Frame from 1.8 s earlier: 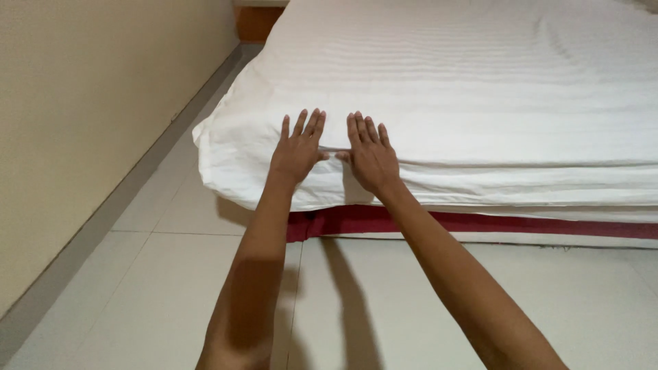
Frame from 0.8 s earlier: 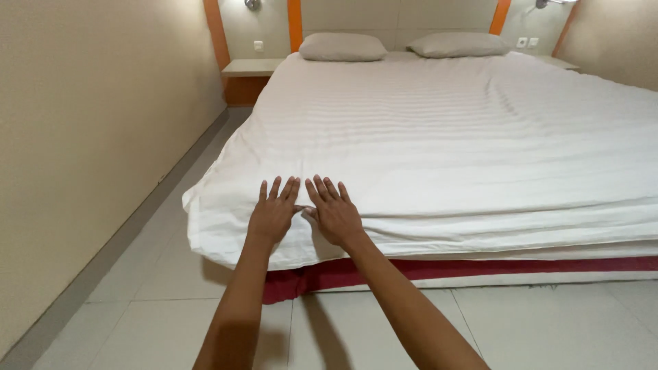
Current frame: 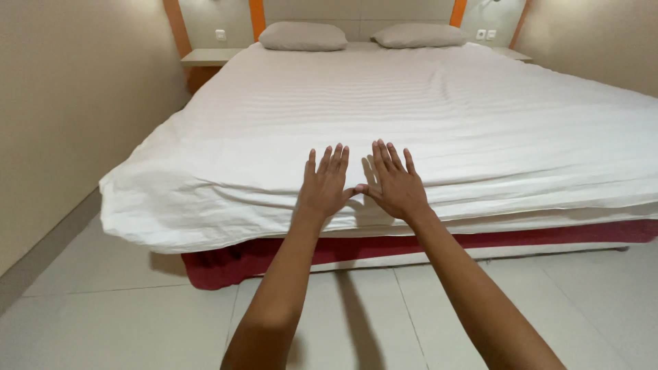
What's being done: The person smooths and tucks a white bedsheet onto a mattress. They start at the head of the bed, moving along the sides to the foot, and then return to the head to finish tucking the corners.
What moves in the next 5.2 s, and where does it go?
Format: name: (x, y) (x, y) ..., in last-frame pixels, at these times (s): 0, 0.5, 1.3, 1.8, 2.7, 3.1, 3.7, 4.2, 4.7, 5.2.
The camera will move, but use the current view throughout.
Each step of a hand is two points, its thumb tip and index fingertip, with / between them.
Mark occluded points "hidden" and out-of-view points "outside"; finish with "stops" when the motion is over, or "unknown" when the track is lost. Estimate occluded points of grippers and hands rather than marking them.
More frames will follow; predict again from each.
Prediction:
white striped bedsheet: (370, 123) (370, 123) (358, 104) (371, 110) (364, 109) (374, 107) (371, 101) (370, 101) (365, 97) (366, 98)
left hand: (364, 190)/(345, 148) (432, 181)/(424, 139) (432, 165)/(428, 122) (443, 160)/(425, 131) (438, 156)/(427, 131) (428, 162)/(423, 130) (445, 147)/(443, 105) (449, 151)/(435, 108) (447, 132)/(436, 113) (441, 130)/(433, 114)
right hand: (356, 188)/(376, 144) (431, 178)/(448, 131) (458, 172)/(472, 120) (444, 158)/(450, 126) (445, 152)/(440, 133) (437, 157)/(437, 134) (452, 145)/(467, 103) (455, 150)/(465, 103) (457, 127)/(450, 111) (457, 122)/(446, 112)

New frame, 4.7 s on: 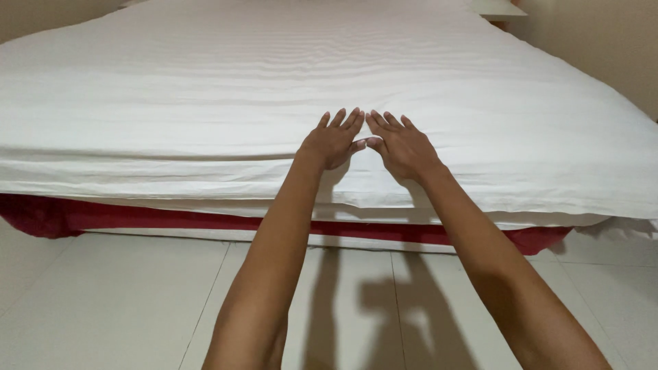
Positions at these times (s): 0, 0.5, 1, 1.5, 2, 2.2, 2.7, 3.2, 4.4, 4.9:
white striped bedsheet: (303, 82) (299, 84) (314, 88) (299, 95) (287, 101) (286, 98) (280, 99) (278, 93) (328, 90) (328, 90)
left hand: (368, 145)/(362, 114) (360, 141)/(359, 115) (350, 166)/(346, 128) (356, 165)/(345, 122) (374, 186)/(361, 125) (369, 181)/(355, 133) (372, 169)/(369, 139) (378, 161)/(367, 133) (411, 152)/(401, 125) (458, 128)/(444, 100)
right hand: (368, 141)/(369, 116) (365, 135)/(361, 117) (351, 163)/(353, 139) (352, 170)/(371, 124) (373, 189)/(400, 119) (369, 190)/(393, 124) (371, 179)/(380, 128) (384, 158)/(380, 136) (426, 155)/(439, 121) (464, 124)/(482, 96)

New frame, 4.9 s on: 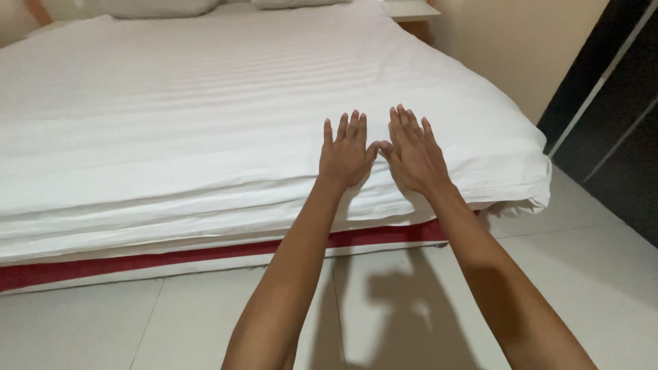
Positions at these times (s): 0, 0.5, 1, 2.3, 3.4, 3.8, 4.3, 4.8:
white striped bedsheet: (252, 103) (252, 103) (262, 94) (268, 94) (245, 97) (239, 83) stops
left hand: (377, 144)/(361, 114) (409, 139)/(385, 109) (415, 155)/(392, 116) (419, 130)/(397, 109) (418, 150)/(411, 121) (430, 140)/(416, 113) (407, 121)/(388, 99) (403, 111)/(380, 93)
right hand: (379, 141)/(394, 110) (406, 136)/(419, 98) (424, 158)/(429, 107) (437, 129)/(424, 109) (435, 144)/(426, 117) (443, 138)/(441, 109) (427, 122)/(422, 87) (431, 108)/(420, 75)

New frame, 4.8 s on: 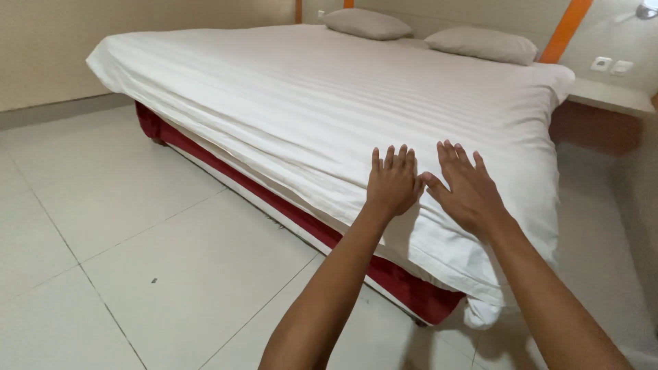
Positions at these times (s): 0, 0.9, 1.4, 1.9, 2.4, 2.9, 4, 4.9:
white striped bedsheet: (365, 108) (365, 108) (425, 125) (423, 125) (407, 133) (403, 141) (411, 134) (411, 129)
left hand: (422, 176)/(409, 150) (417, 206)/(401, 175) (409, 222)/(407, 178) (406, 227)/(418, 180) (423, 225)/(435, 189) (425, 230)/(431, 193) (426, 233)/(426, 188) (418, 219)/(428, 197)
right hand: (423, 177)/(442, 145) (421, 200)/(430, 165) (419, 233)/(433, 176) (429, 240)/(458, 180) (431, 240)/(453, 189) (431, 241)/(450, 195) (443, 218)/(439, 192) (445, 225)/(438, 199)

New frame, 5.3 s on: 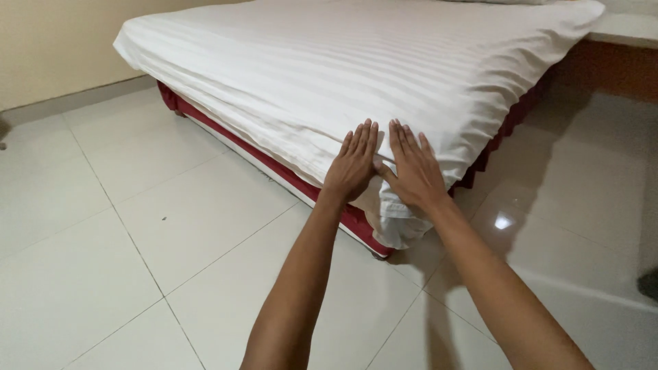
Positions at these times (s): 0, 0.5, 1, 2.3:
left hand: (382, 163)/(374, 124) (377, 191)/(370, 130) (362, 171)/(366, 128) (351, 148)/(370, 115)
right hand: (372, 163)/(393, 122) (368, 174)/(395, 122) (359, 205)/(385, 134) (391, 153)/(382, 110)

